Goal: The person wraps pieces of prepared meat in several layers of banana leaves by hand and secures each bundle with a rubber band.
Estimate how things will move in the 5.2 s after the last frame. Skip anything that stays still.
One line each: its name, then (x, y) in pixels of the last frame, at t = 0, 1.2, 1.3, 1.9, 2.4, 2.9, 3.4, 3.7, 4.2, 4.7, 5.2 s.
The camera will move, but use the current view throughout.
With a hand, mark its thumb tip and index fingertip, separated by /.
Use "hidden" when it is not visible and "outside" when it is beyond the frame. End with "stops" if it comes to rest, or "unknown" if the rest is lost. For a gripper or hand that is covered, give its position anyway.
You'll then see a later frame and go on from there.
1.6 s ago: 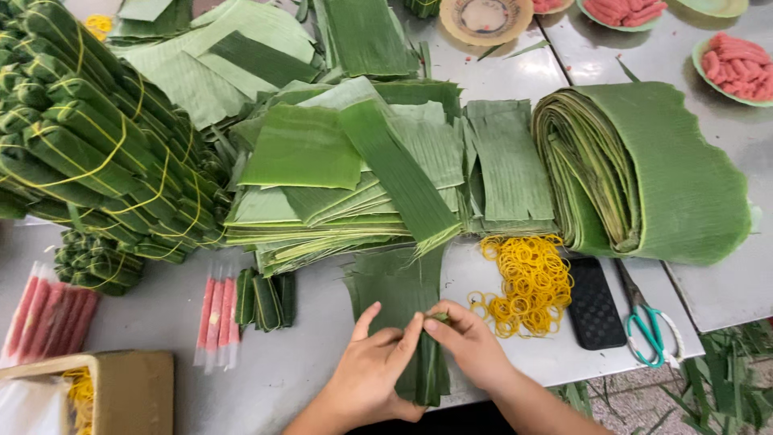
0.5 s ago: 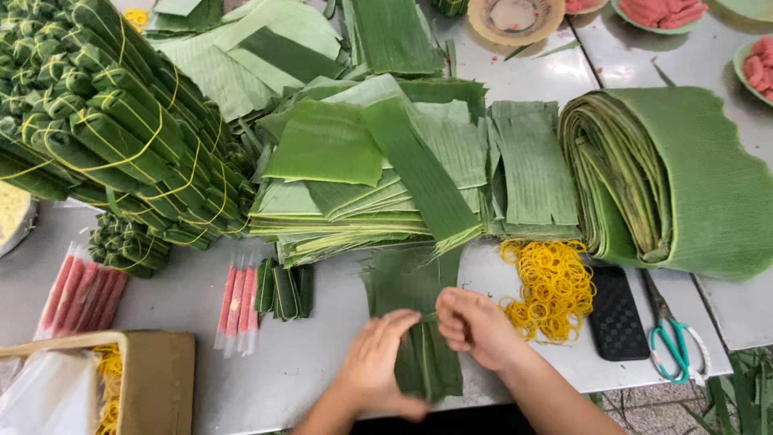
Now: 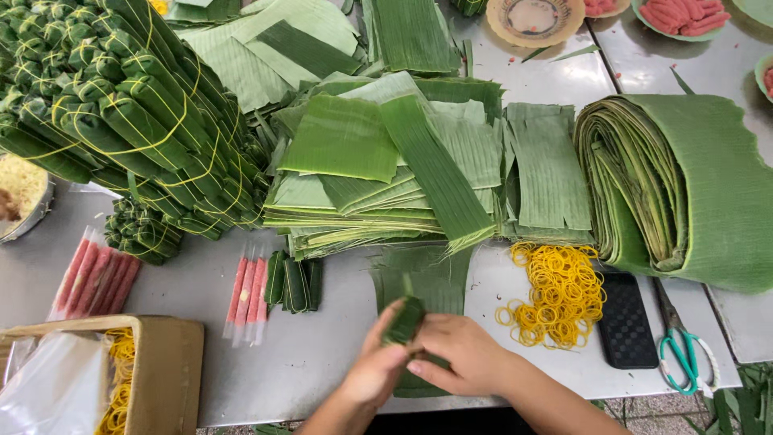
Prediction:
banana leaf bundle: (405, 324) (410, 379) (401, 391) (279, 285) stops
long banana leaf strip: (437, 170) (437, 170) (437, 170) (408, 226) (423, 346) (418, 376) (430, 344) (419, 305) (420, 311) stops
pink meat stick in plastic: (236, 292) (236, 292) (236, 292) (236, 292) (236, 292) (236, 292) (236, 292) (236, 292) (242, 276) (376, 320) (427, 336)
left hand: (400, 347)/(411, 300) (396, 430)/(414, 333) outside/(401, 347) (321, 318)/(311, 279) (415, 349)/(426, 346) (429, 368)/(437, 367) (406, 398)/(406, 354) (413, 394)/(414, 359) (251, 281)/(233, 287) (368, 325)/(378, 312) (410, 337)/(395, 346)
right hand: (415, 368)/(423, 354) (432, 349)/(421, 358) (427, 347)/(422, 356) (433, 320)/(423, 311) (457, 309)/(447, 302) (426, 365)/(428, 329) (460, 326)/(453, 318) (426, 347)/(407, 323) (423, 366)/(408, 333) (427, 340)/(416, 317) (451, 339)/(465, 346)

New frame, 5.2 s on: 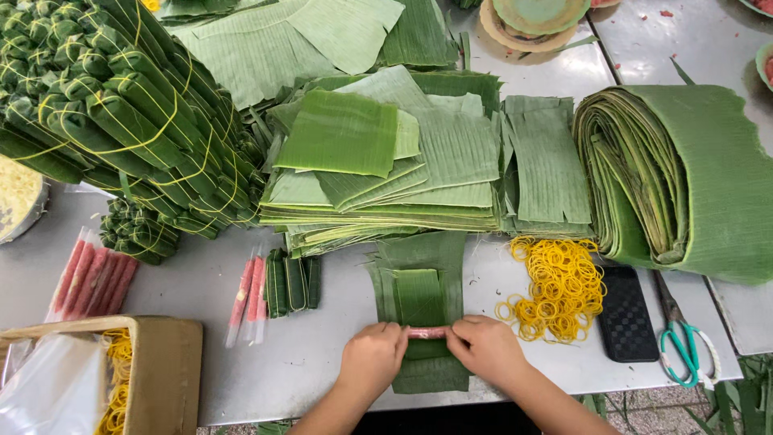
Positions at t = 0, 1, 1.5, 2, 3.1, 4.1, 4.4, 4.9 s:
long banana leaf strip: (420, 308) (420, 292) (418, 281) (413, 321) hidden hidden hidden hidden
dark banana leaf wrapper: (423, 314) (423, 314) (423, 314) (417, 301) (423, 316) (405, 274) (399, 300) (427, 329)
left hand: (407, 334)/(393, 343) (419, 318)/(415, 305) (406, 293)/(409, 283) (405, 383)/(413, 360) (420, 336)/(418, 316) (404, 283)/(401, 261) (407, 312)/(417, 294) (418, 369)/(416, 287)
right hand: (449, 335)/(463, 341) (435, 321)/(432, 303) (434, 301)/(426, 282) (434, 341)/(426, 317) (434, 335)/(431, 314) (419, 285)/(413, 259) (427, 306)/(413, 276) (445, 364)/(430, 286)

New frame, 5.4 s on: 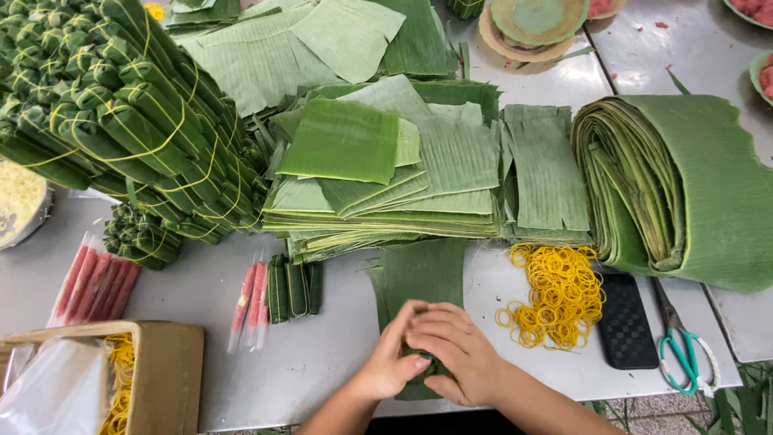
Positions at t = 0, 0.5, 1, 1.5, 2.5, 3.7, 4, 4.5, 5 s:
dark banana leaf wrapper: (425, 360) (430, 342) (450, 350) (446, 345) (396, 317) (404, 343) (374, 370) (270, 292) (272, 296)
bright green banana leaf piece: (341, 141) (341, 141) (341, 141) (341, 141) (341, 141) (341, 141) (341, 141) (332, 142) (334, 248)
yellow rubber band: hidden hidden hidden hidden (416, 350) (403, 341) (376, 369) hidden hidden
left hand: (424, 363)/(431, 313) (422, 356)/(431, 311) (432, 382)/(443, 313) (456, 379)/(431, 306) (411, 352)/(381, 282) (428, 375)/(398, 297) (374, 421)/(381, 324) (288, 330)/(277, 281) (279, 291)/(328, 263)
right hand: (423, 383)/(413, 337) (422, 365)/(421, 349) (454, 323)/(443, 315) (510, 268)/(520, 261) (428, 375)/(434, 374) (423, 357)/(403, 321) (404, 324)/(395, 340) (346, 189)/(356, 151) (421, 247)/(392, 234)

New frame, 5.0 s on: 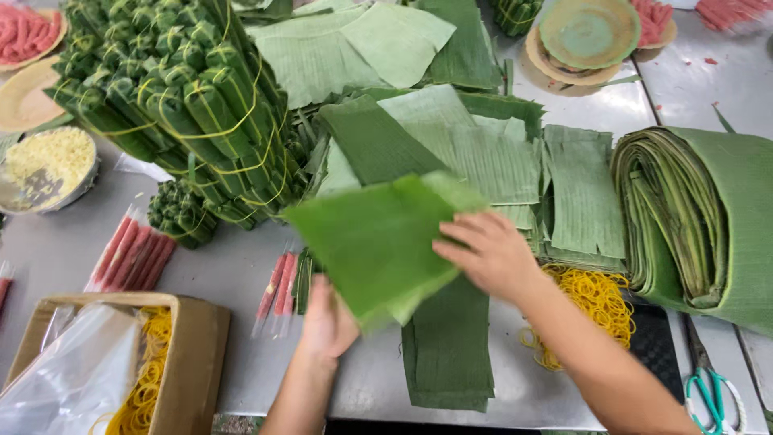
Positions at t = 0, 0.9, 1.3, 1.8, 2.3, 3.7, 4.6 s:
bright green banana leaf piece: (374, 245) (422, 302) (457, 268) (356, 273) (338, 269) (489, 340) (444, 353)
left hand: (324, 282)/(369, 260) (398, 333)/(414, 310) (356, 282)/(383, 275) (348, 279)/(365, 277) (355, 277)/(362, 268) (462, 354)/(477, 360) (425, 363)/(417, 350)
right hand: (466, 254)/(440, 238) (488, 310)/(486, 287) (504, 301)/(511, 280) (539, 324)/(516, 353) (518, 343)/(525, 350) (495, 314)/(495, 306) (456, 353)/(449, 338)

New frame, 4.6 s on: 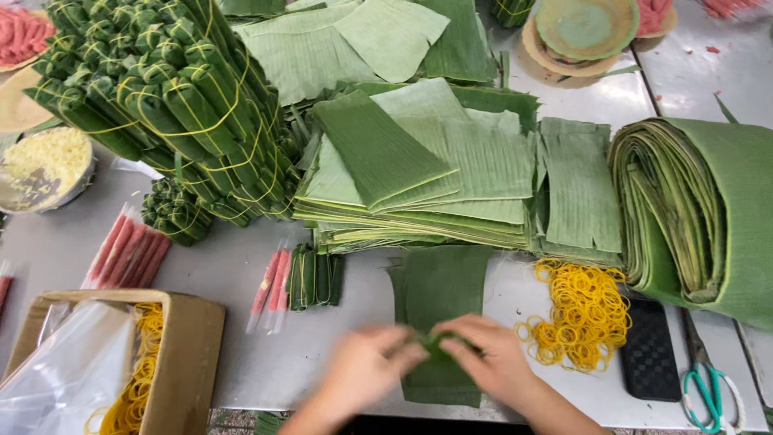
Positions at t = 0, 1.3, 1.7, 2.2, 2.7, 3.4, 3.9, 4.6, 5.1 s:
bright green banana leaf piece: (435, 347) (445, 292) (441, 289) (439, 290) (441, 277) (441, 311) (439, 310) (440, 310) (437, 293)
pink meat stick in plastic: (265, 285) (457, 325) (457, 315) hidden hidden hidden hidden hidden hidden
dark banana leaf wrapper: (443, 308) (443, 308) (443, 308) (443, 308) (443, 308) (443, 308) (479, 323) (472, 329) (473, 298)
left hand: (415, 356)/(409, 344) (424, 321)/(411, 329) (422, 349)/(432, 323) (432, 327)/(433, 309) (436, 303)/(439, 285) (424, 382)/(429, 359) (401, 368)/(414, 355) (407, 350)/(428, 343) (438, 325)/(444, 319)
right hand: (446, 347)/(439, 332) (465, 334)/(479, 341) (451, 353)/(451, 329) (449, 329)/(452, 306) (454, 319)/(451, 292) (452, 366)/(456, 320) (470, 387)/(455, 319) (467, 385)/(454, 315) (461, 334)/(454, 312)

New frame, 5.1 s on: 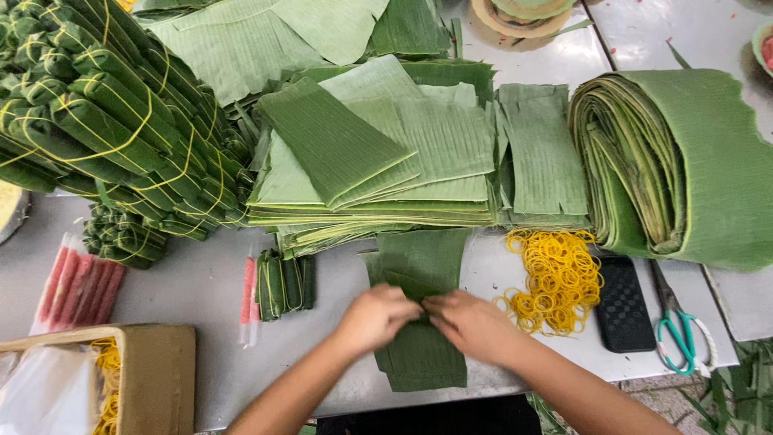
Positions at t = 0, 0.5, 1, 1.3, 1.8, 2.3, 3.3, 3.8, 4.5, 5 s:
dark banana leaf wrapper: (423, 302) (422, 301) (419, 288) (417, 279) (414, 265) (426, 342) (433, 345) (436, 375) (466, 354) (460, 350)
left hand: (412, 318)/(417, 311) (416, 317)/(414, 304) (412, 298)/(410, 281) (414, 287)/(409, 272) (411, 277)/(415, 248) (432, 337)/(433, 308) (435, 370)/(418, 285) (414, 344)/(468, 339) (443, 394)/(457, 313) (460, 385)/(447, 303)
right hand: (436, 325)/(427, 302) (428, 325)/(428, 306) (427, 312)/(425, 291) (428, 291)/(427, 273) (424, 278)/(422, 250) (439, 311)/(429, 276) (438, 365)/(425, 312) (434, 359)/(430, 337) (464, 321)/(453, 314) (495, 262)/(501, 259)

